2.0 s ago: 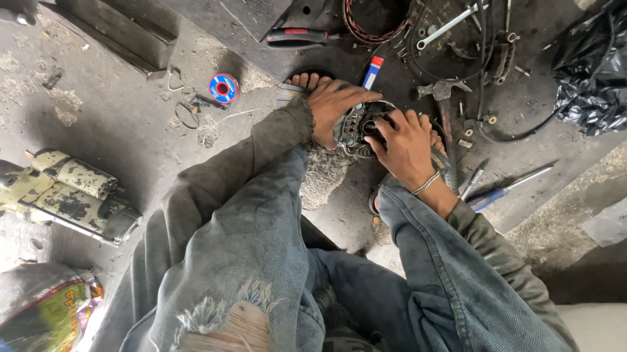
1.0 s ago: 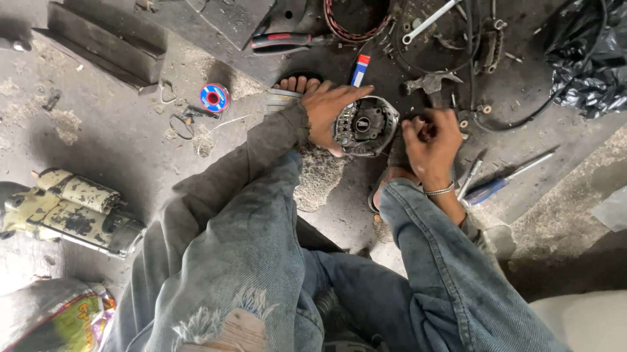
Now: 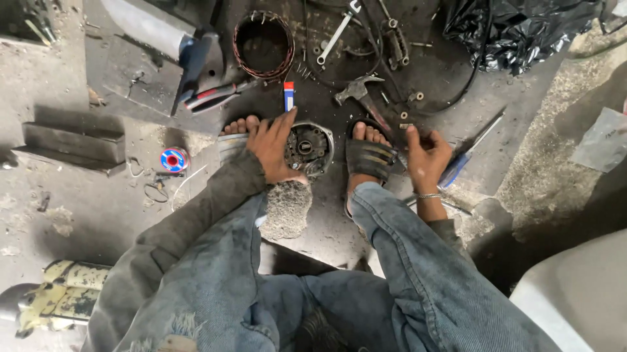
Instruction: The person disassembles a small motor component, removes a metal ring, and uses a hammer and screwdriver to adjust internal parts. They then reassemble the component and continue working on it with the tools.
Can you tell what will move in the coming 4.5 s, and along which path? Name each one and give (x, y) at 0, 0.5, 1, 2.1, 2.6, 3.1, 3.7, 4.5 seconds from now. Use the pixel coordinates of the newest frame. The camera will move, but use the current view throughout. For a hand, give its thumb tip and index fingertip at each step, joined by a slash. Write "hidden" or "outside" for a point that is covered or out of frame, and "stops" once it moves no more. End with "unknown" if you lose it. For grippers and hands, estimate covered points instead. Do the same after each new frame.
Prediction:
curved metal rectifier plate: (397, 46) (397, 46) (397, 42) (449, 70) (446, 75) stops
left hand: (306, 174)/(294, 109) (297, 187)/(300, 122) (296, 187)/(301, 123) (297, 180)/(300, 119) (304, 181)/(297, 114) (302, 178)/(300, 107) (304, 177)/(305, 109) (302, 183)/(301, 106)
right hand: (414, 128)/(415, 134) (371, 67)/(377, 61) (389, 48)/(415, 36) (416, 103)/(411, 98) (444, 101)/(455, 98) (335, 143)/(331, 137) (320, 165)/(326, 154) (313, 160)/(310, 153)

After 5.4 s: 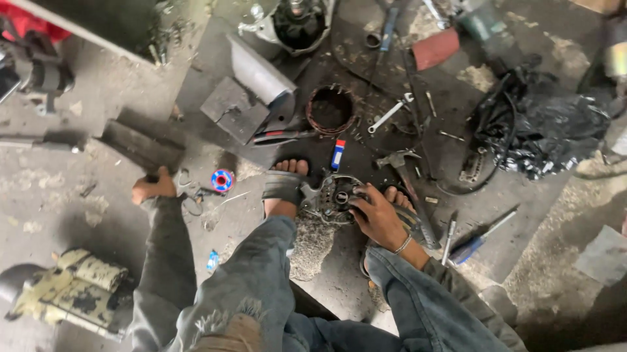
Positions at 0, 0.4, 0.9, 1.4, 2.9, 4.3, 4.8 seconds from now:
round metal alternator housing: (338, 198) (345, 195) (355, 196) (370, 195) (343, 199) stops
dark steel channel piece: (139, 149) (123, 183) (486, 49) (553, 38) hidden hidden hidden
left hand: (310, 167)/(303, 154) (301, 178)/(301, 160) (494, 59)/(464, 61) (561, 40)/(548, 19) (302, 158)/(296, 146) (299, 168)/(297, 157) (301, 125)/(301, 118)
right hand: (350, 207)/(350, 203) (358, 205)/(361, 203) (365, 214)/(368, 207) (375, 219)/(378, 214) (359, 200)/(365, 195) stops

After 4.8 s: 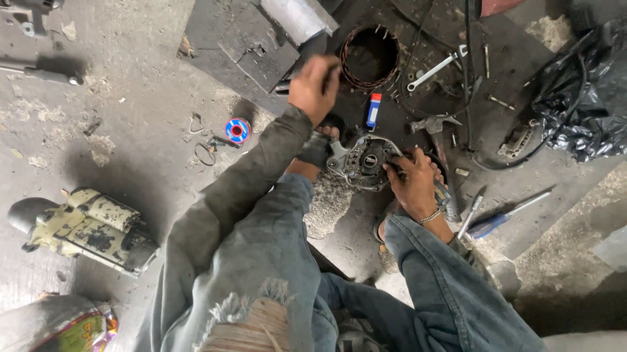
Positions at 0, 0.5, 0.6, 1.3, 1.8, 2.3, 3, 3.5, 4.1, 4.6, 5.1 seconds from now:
red and black pliers: (292, 87) (304, 83) (304, 83) (316, 75) (306, 86) stops
left hand: (335, 70)/(336, 62) (316, 140)/(323, 129) (321, 133)/(322, 128) (319, 54)/(323, 64) (370, 167)/(384, 132) (371, 164)/(385, 126) (366, 156)/(382, 121) (372, 137)/(377, 129) (375, 142)/(380, 119) (362, 151)/(356, 115) (359, 148)/(356, 111)
right hand: (387, 166)/(392, 162) (387, 163)/(392, 158) (390, 158)/(397, 156) (388, 164)/(394, 161) (391, 164)/(393, 158) (391, 165)/(395, 161) (389, 166)/(394, 163) (436, 155)/(441, 155) (466, 145)/(473, 145) (449, 151)/(455, 151) (420, 86)/(421, 85)

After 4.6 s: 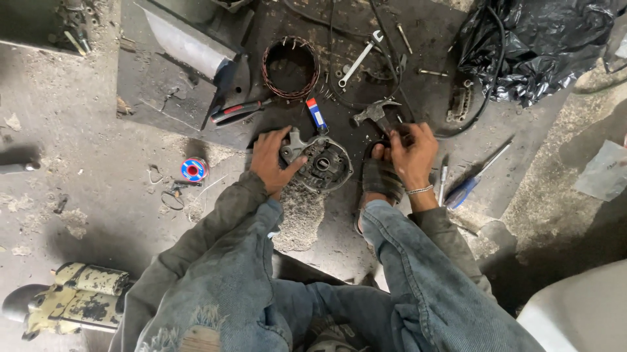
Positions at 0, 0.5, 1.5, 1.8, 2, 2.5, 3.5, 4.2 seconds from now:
right hand: (393, 132)/(398, 131) (340, 81)/(341, 80) (337, 171)/(339, 163) (339, 169)/(344, 163) (337, 165)/(343, 161) (335, 160)/(342, 163) (338, 169)/(343, 165) (365, 95)/(372, 98)

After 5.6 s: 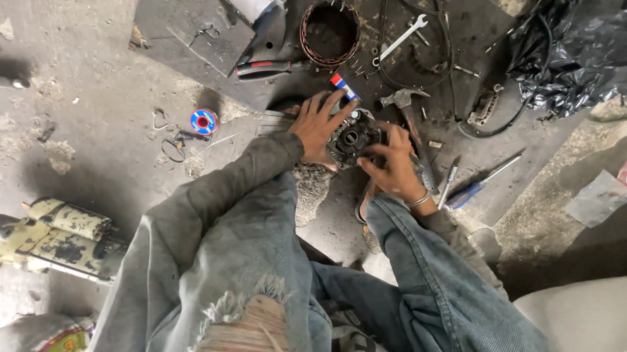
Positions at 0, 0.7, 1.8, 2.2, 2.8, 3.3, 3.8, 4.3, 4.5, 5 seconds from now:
blue-handled screwdriver: (481, 184) (481, 184) (481, 184) (485, 177) (528, 190) (408, 169) (399, 143) (388, 147) (398, 149) (395, 143)
left hand: (332, 165)/(357, 100) (338, 168)/(358, 105) (344, 171)/(346, 110) (342, 165)/(333, 104) (307, 165)/(322, 133) (305, 82)/(300, 58) (369, 136)/(366, 122) (370, 130)/(365, 126) stops
right hand: (360, 158)/(363, 152) (361, 158)/(364, 155) (362, 158)/(372, 159) (453, 171)/(474, 181) (530, 192)/(534, 224) (402, 202)/(422, 183) (400, 159)/(415, 152) (397, 178)/(393, 162) (395, 165)/(403, 149) (394, 175)/(390, 141)

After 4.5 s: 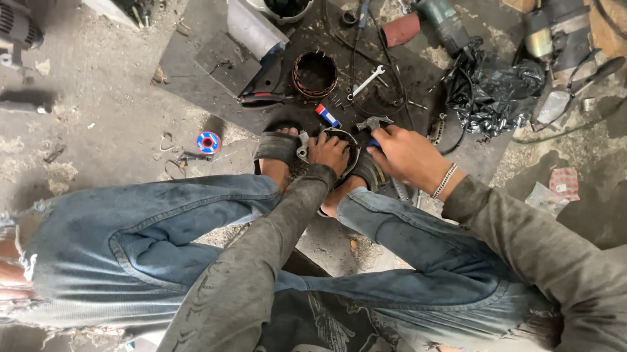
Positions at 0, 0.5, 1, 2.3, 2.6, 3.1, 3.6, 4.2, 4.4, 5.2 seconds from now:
blue-handled screwdriver: (374, 145) (375, 137) (386, 137) (382, 139) (384, 141) (384, 138) (381, 133) (377, 137) (379, 140) (372, 142)
left hand: (349, 147)/(346, 144) (348, 149)/(347, 143) (349, 147)/(346, 142) (350, 147)/(345, 143) (350, 148)/(345, 143) (346, 147)/(344, 143) (347, 148)/(346, 141) (340, 166)/(337, 160) (340, 166)/(337, 161) (328, 171)/(326, 118)
right hand: (374, 152)/(378, 140) (374, 160)/(368, 132) (374, 135)/(393, 133) (380, 149)/(378, 136) (381, 151)/(381, 139) (368, 150)/(376, 125) (374, 137)/(386, 136) (369, 146)/(383, 137) (367, 151)/(374, 128) (377, 159)/(375, 141)

